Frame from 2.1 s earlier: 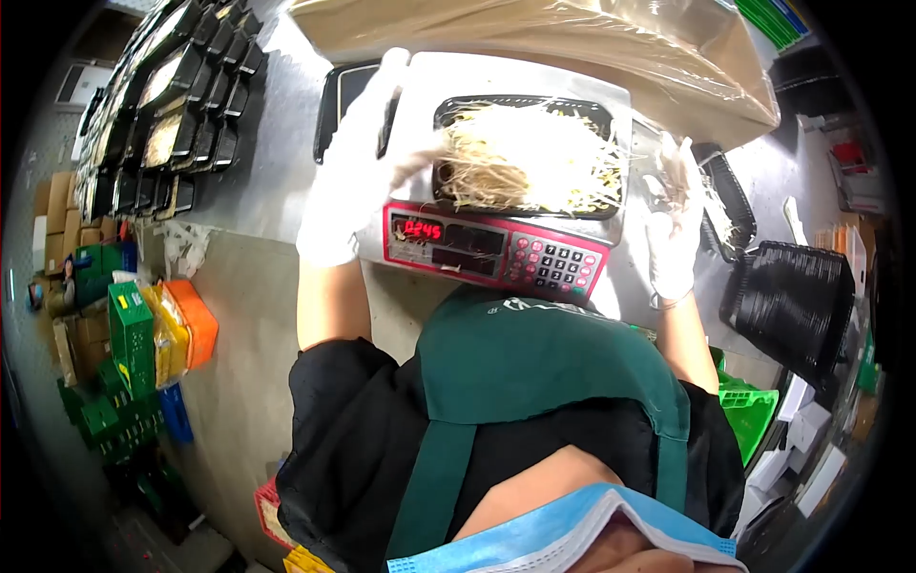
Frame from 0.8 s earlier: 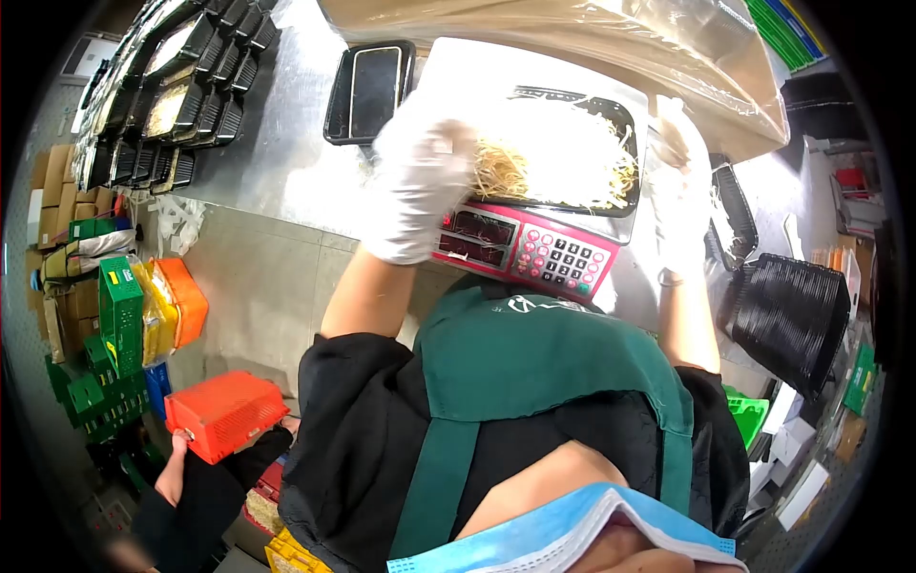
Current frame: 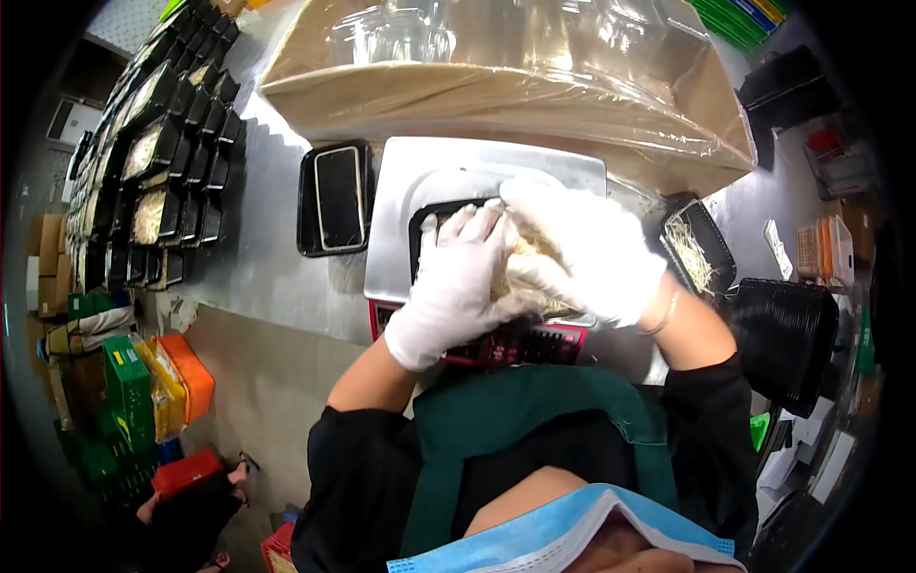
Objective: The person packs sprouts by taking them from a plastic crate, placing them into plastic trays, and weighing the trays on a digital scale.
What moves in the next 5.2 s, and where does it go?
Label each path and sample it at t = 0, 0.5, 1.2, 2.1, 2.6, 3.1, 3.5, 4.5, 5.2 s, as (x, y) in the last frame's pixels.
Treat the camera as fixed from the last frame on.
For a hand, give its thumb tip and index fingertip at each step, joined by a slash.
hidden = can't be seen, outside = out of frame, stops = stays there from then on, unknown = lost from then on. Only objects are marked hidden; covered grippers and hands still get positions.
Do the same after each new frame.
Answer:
black plastic tray of sprouts: (501, 261) (502, 257) (510, 268) (501, 253) (499, 255) (508, 258) (508, 254) (184, 261) hidden
clear plastic lid: hidden hidden (608, 58) (504, 247) (499, 250) (509, 255) (508, 251) (182, 259) hidden
left hand: (530, 298)/(516, 223) (526, 296)/(511, 212) (466, 260)/(441, 207) (429, 207)/(423, 173) (428, 200)/(412, 162) (460, 234)/(456, 227) (342, 291)/(360, 271) (190, 283)/(197, 269) (271, 235)/(280, 217)
right hand: (526, 242)/(527, 199) (636, 51)/(632, 27) (641, 27)/(635, 7) (572, 192)/(580, 176) (554, 212)/(561, 182) (534, 229)/(542, 185) (653, 229)/(646, 210) (677, 373)/(684, 351) (643, 414)/(653, 397)

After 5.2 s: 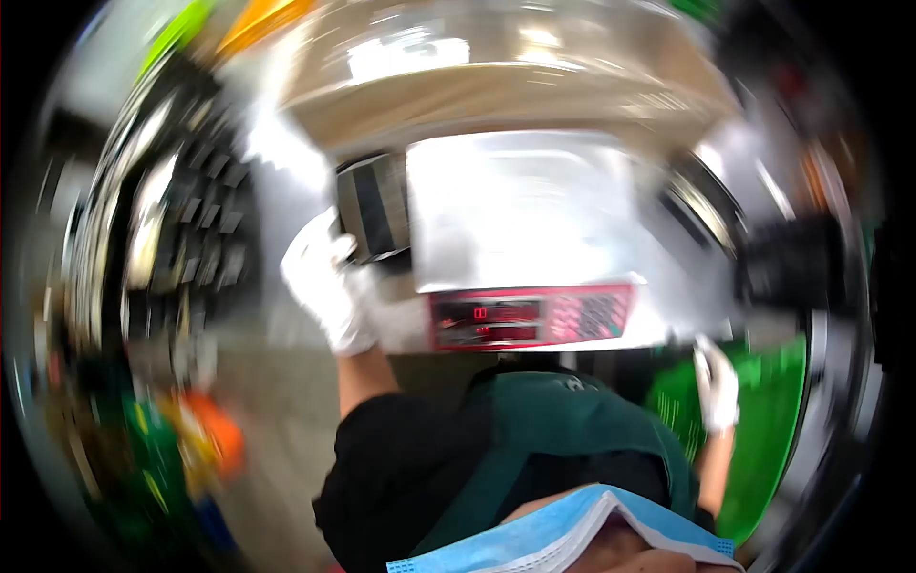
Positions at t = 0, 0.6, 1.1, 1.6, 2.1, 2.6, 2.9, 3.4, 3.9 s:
loose bunch of bean sprouts: hidden (732, 439) (691, 407) (680, 400) (685, 402) (682, 399) (695, 399) (691, 400) (726, 405)
left hand: (325, 233)/(330, 217) (735, 414)/(732, 409) (682, 405)/(678, 389) (670, 389)/(664, 379) (694, 396)/(692, 390) (695, 383)/(686, 394) (722, 381)/(711, 397) (718, 386)/(710, 401) (769, 402)/(764, 416)
right hand: (700, 359)/(704, 342) (732, 485)/(738, 475) (736, 400)/(741, 397) (721, 394)/(703, 415) (715, 412)/(697, 409) (708, 405)/(694, 400) (711, 407)/(701, 395) (711, 403)/(702, 391) (735, 411)/(726, 399)

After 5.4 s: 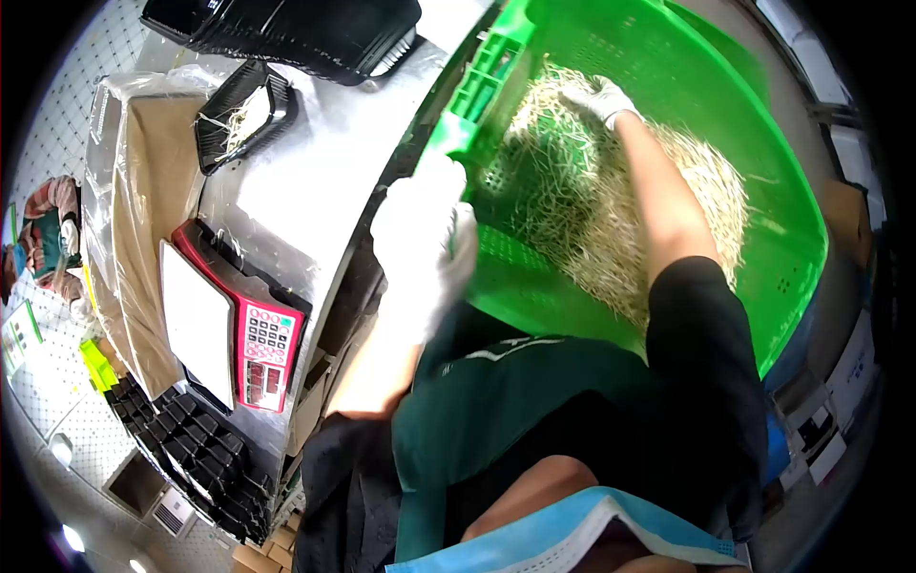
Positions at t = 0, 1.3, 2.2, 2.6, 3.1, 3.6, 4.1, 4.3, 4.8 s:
loose bunch of bean sprouts: (661, 215) (661, 215) (661, 215) (661, 215) (661, 215) (668, 233) (668, 227) (670, 228) (654, 248)
left hand: (451, 209)/(458, 173) (427, 183)/(422, 157) (445, 176)/(429, 151) (443, 173)/(426, 139) (442, 167)/(428, 133) (444, 170)/(431, 132) (447, 177)/(425, 139) (460, 176)/(433, 132) (471, 181)/(427, 133)
right hand: (559, 97)/(579, 81) (715, 256)/(714, 254) (728, 260)/(729, 255) (731, 252)/(740, 236) (750, 249)/(758, 238) (643, 249)/(653, 203) (642, 239)/(656, 203) (647, 228)/(668, 194) (617, 236)/(630, 168)

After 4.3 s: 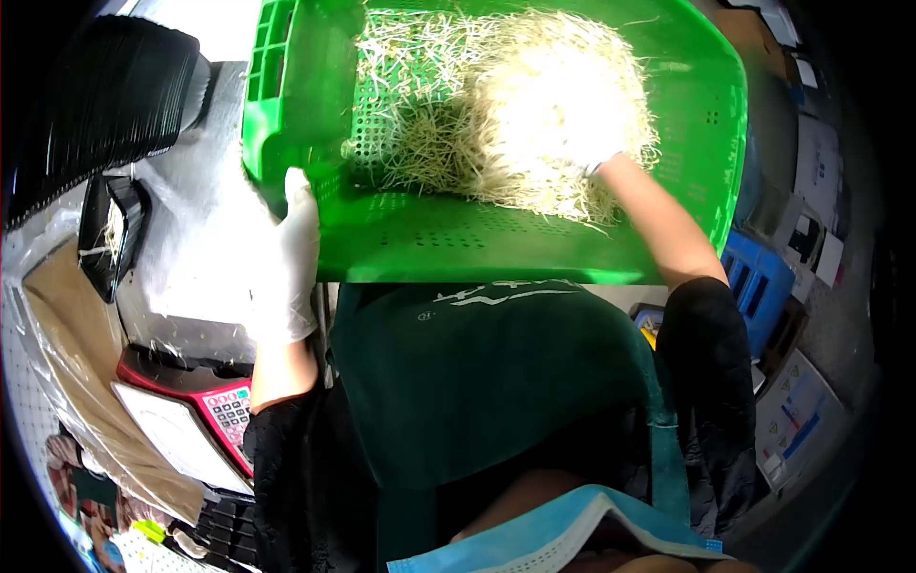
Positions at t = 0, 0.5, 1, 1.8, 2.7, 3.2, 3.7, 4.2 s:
loose bunch of bean sprouts: (558, 103) (542, 129) (520, 127) (570, 116) (604, 90) (592, 96) (624, 106) (718, 131)
left hand: (293, 170)/(247, 144) (301, 169)/(239, 150) (293, 166)/(246, 151) (297, 163)/(236, 150) (290, 166)/(238, 147) (287, 166)/(236, 154) (571, 156)/(556, 124) (654, 98)/(645, 72)
right hand: (538, 117)/(544, 73) (509, 140)/(485, 64) (425, 130)/(416, 124) (554, 117)/(552, 73) (564, 81)/(559, 41) (605, 95)/(603, 57) (639, 96)/(639, 64) (639, 94)/(627, 61)

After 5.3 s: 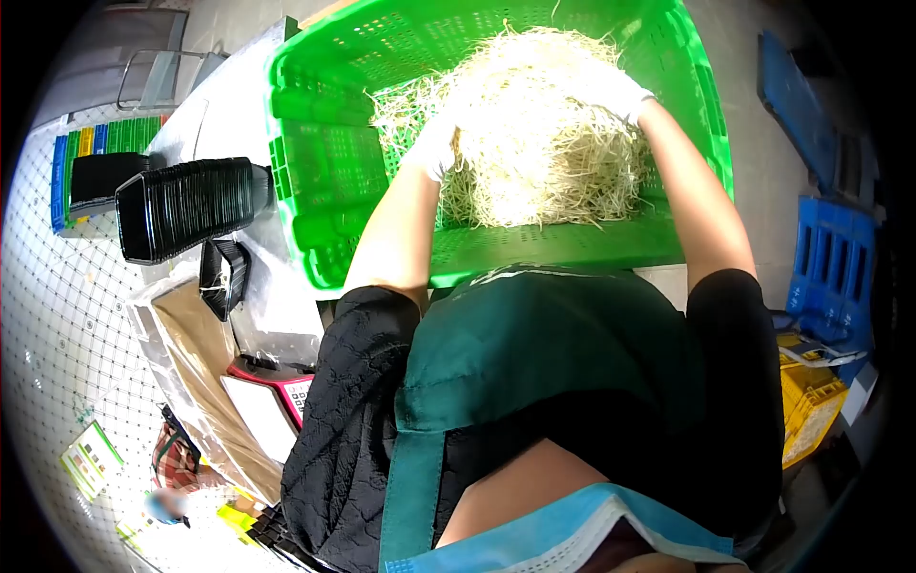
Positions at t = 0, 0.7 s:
loose bunch of bean sprouts: (535, 117) (542, 98)
left hand: (491, 95)/(507, 82) (527, 145)/(518, 101)
right hand: (553, 93)/(547, 71) (516, 154)/(510, 100)

